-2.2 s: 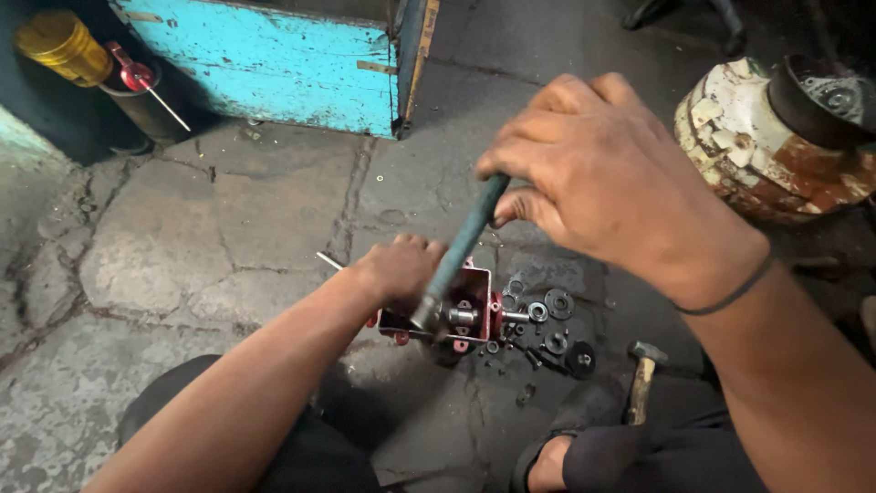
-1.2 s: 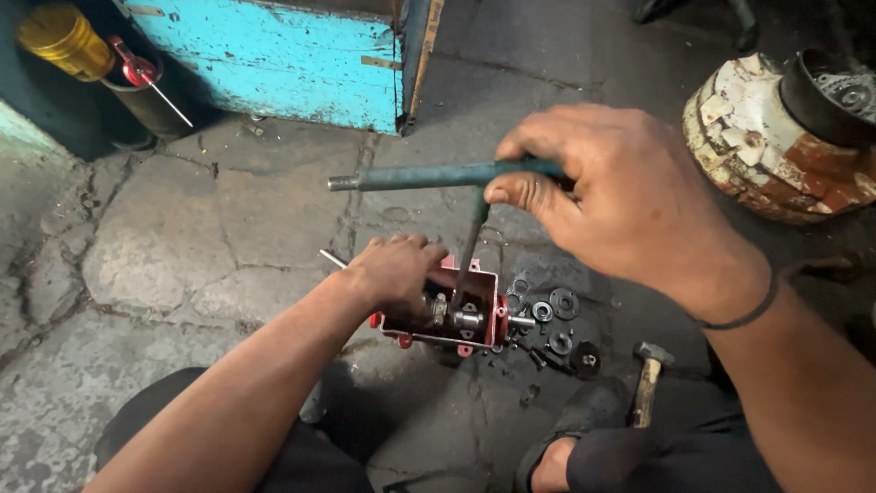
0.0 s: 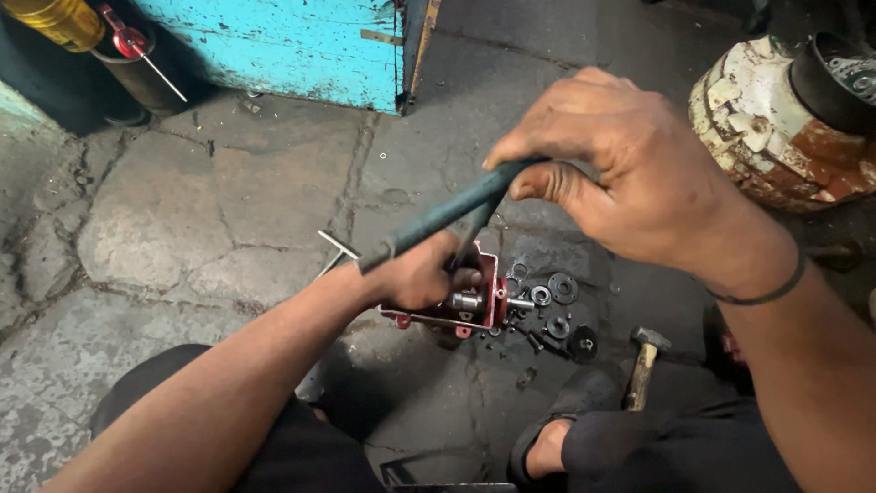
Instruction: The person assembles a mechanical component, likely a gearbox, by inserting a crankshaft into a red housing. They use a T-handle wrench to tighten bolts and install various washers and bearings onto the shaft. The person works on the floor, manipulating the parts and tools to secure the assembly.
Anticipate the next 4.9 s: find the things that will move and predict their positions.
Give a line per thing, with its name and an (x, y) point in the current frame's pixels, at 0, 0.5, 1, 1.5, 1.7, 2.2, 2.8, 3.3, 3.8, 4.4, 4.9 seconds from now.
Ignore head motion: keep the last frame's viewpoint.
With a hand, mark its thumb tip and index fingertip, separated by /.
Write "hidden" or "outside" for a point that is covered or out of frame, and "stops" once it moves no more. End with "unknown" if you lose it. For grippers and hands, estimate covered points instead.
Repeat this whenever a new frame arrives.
teal T-handle socket wrench: (490, 192) (498, 178) (480, 188) (495, 243) (483, 183) (408, 162) (491, 174) (467, 188) (458, 201) (463, 195) (458, 185)
left hand: (476, 283)/(482, 276) (475, 276)/(480, 268) (484, 228)/(465, 241) (509, 249)/(503, 247) (500, 221)/(491, 234) (498, 247)/(504, 217) (503, 233)/(484, 237) (499, 215)/(474, 221) (497, 234)/(482, 238) (508, 240)/(507, 202) (481, 219)/(469, 222)
right hand: (505, 196)/(498, 164) (514, 187)/(507, 157) (546, 230)/(569, 174) (456, 207)/(456, 139) (499, 187)/(513, 118) (422, 220)/(392, 138) (419, 259)/(389, 199) (484, 241)/(471, 187) (501, 207)/(509, 159) (446, 193)/(401, 135) (500, 227)/(483, 154)

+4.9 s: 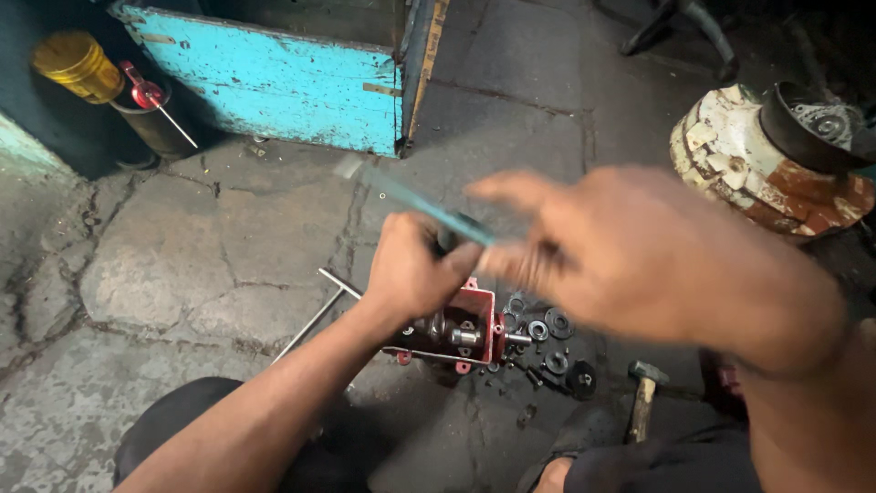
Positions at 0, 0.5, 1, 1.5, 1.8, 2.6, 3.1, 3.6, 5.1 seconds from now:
teal T-handle socket wrench: (454, 226) (473, 250) (481, 252) (432, 243) (481, 253) (500, 256) (442, 230) (456, 233) (482, 265)
left hand: (476, 256)/(464, 259) (501, 270)/(480, 284) (492, 284)/(479, 269) (492, 282)/(486, 262) (502, 282)/(493, 259) (501, 278)/(476, 275) (486, 265)/(481, 252) (486, 256)/(470, 259) (466, 337)/(457, 271)
right hand: (495, 265)/(478, 199) (504, 197)/(510, 153) (461, 201)/(453, 153) (419, 278)/(389, 216) (468, 217)/(441, 174) (485, 202)/(473, 169) (439, 261)/(409, 220) (512, 168)/(513, 131) (494, 323)/(477, 247)

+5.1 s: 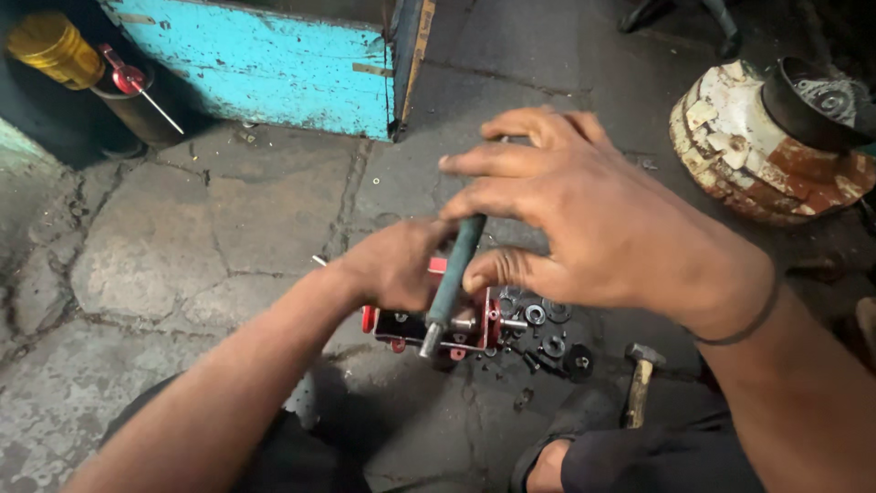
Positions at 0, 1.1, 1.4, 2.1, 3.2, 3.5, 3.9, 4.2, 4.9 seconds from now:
teal T-handle socket wrench: (468, 240) (462, 222) (466, 238) (430, 216) (420, 222) (445, 239) (469, 270) (464, 262) (459, 261)
red gearbox housing: (433, 312) (422, 300) (425, 301) (422, 294) (429, 300) (427, 301) (430, 307) stops
left hand: (455, 313)/(447, 248) (407, 354)/(409, 253) (410, 350)/(414, 258) (421, 347)/(402, 254) (425, 351)/(416, 255) (424, 355)/(423, 258) (428, 355)/(427, 272) (428, 354)/(419, 280) (421, 350)/(416, 270)
right hand: (475, 295)/(458, 219) (445, 178)/(451, 126) (459, 212)/(447, 218) (412, 219)/(449, 193) (423, 253)/(398, 227) (428, 261)/(437, 235) (431, 259)/(414, 235) (419, 259)/(431, 235) (415, 226)/(445, 219)

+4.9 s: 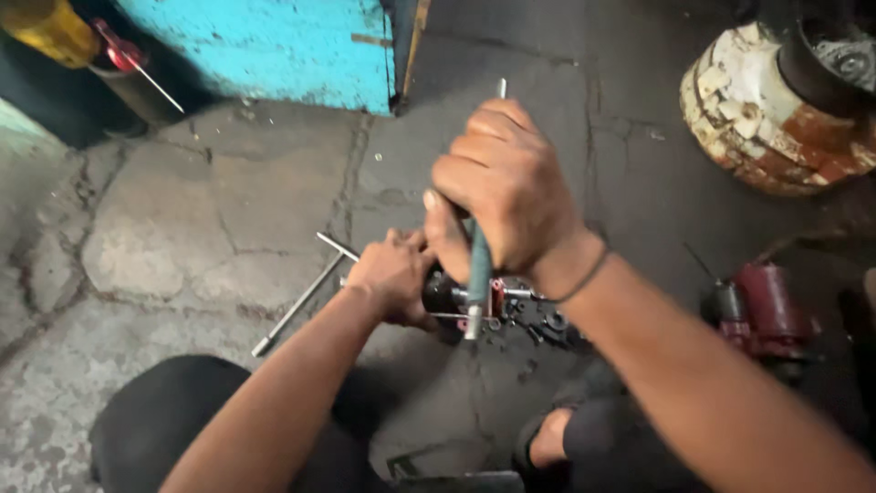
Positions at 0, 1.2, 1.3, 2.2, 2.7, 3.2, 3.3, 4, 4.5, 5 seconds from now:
teal T-handle socket wrench: (480, 246) (488, 192) (463, 205) (445, 176) (467, 197) (479, 177) (480, 176) (706, 257) (461, 433) (382, 420)
red gearbox housing: (446, 290) (443, 284) (445, 287) (442, 286) (448, 291) (447, 286) (448, 284) (435, 284) stops
left hand: (433, 331)/(428, 250) (441, 339)/(435, 230) (440, 338)/(434, 237) (442, 339)/(434, 237) (440, 347)/(444, 241) (440, 342)/(442, 236) (438, 339)/(440, 237) (420, 274)/(384, 227) (347, 314)/(352, 273) (346, 300)/(350, 297)
right hand: (434, 209)/(466, 202) (442, 168)/(494, 175) (430, 215)/(465, 182) (442, 190)/(455, 150) (447, 220)/(464, 241) (446, 148)/(453, 187) (450, 138)/(457, 181) (705, 195)/(679, 237) (435, 423)/(456, 428) (365, 417)/(385, 419)

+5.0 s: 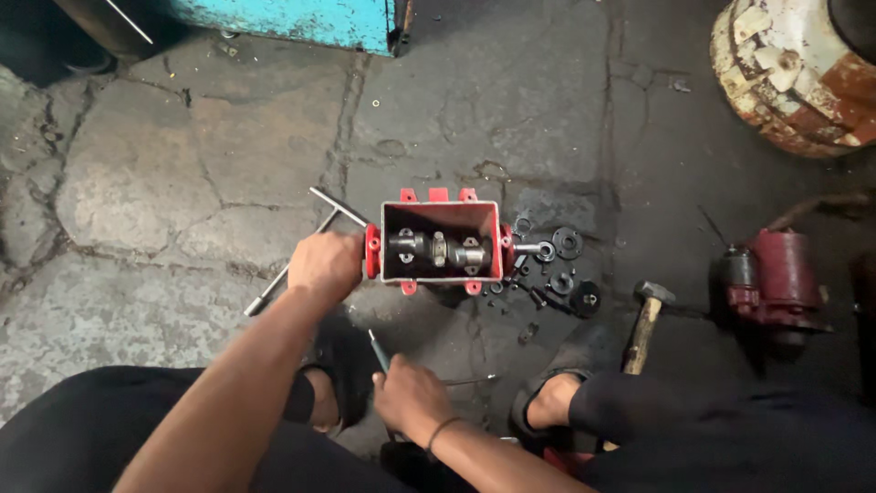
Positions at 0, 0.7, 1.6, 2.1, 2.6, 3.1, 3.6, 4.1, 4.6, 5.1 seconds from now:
left hand: (352, 261)/(356, 258) (367, 293)/(363, 292) (353, 268)/(348, 266) (355, 254)/(348, 256) (352, 284)/(364, 253) (378, 220)/(375, 185) (442, 271)/(435, 238) (395, 281)/(384, 243) (387, 284)/(388, 238) (390, 280)/(376, 248)
right hand: (377, 378)/(397, 379) (521, 267)/(516, 275) (506, 220)/(521, 240) (509, 217)/(520, 238) (575, 247)/(545, 265) (560, 305)/(553, 308) (556, 302)/(552, 309) (478, 328)/(482, 334) (524, 342)/(546, 322) (528, 302)/(526, 293)

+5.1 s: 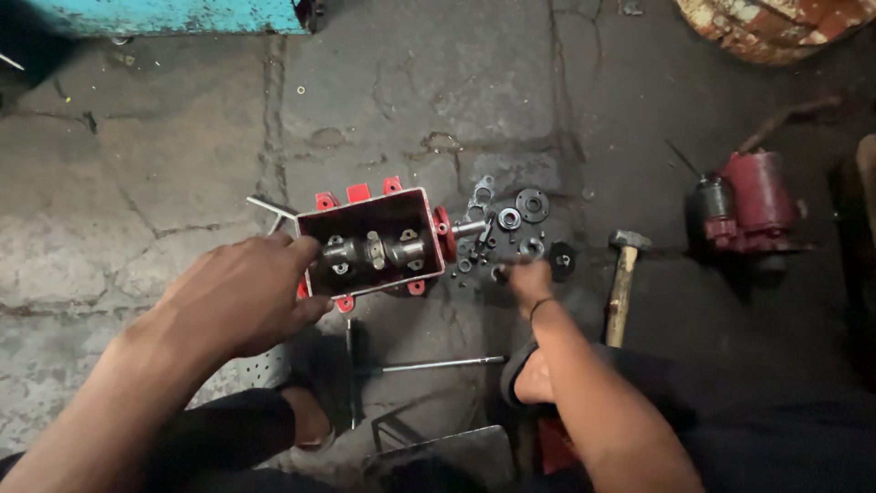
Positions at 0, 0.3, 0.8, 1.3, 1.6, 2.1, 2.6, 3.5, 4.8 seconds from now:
small dark metal connecting rod: (512, 273) (515, 218) (438, 192) (428, 227) (426, 234) (422, 229) (408, 245) (414, 247) (408, 250)
left hand: (318, 304)/(298, 267) (342, 299)/(328, 252) (450, 265)/(420, 217) (427, 274)/(401, 232) (423, 275)/(406, 232) (354, 215)/(344, 162) (340, 252)/(338, 226) (388, 254)/(398, 234) (405, 247)/(406, 233)
right hand: (502, 266)/(499, 257) (522, 220)/(515, 204) (481, 186)/(457, 147) (464, 253)/(449, 188) (450, 246)/(426, 200) (442, 240)/(446, 220) (429, 256)/(434, 238) (430, 274)/(429, 253) (432, 278)/(418, 267)

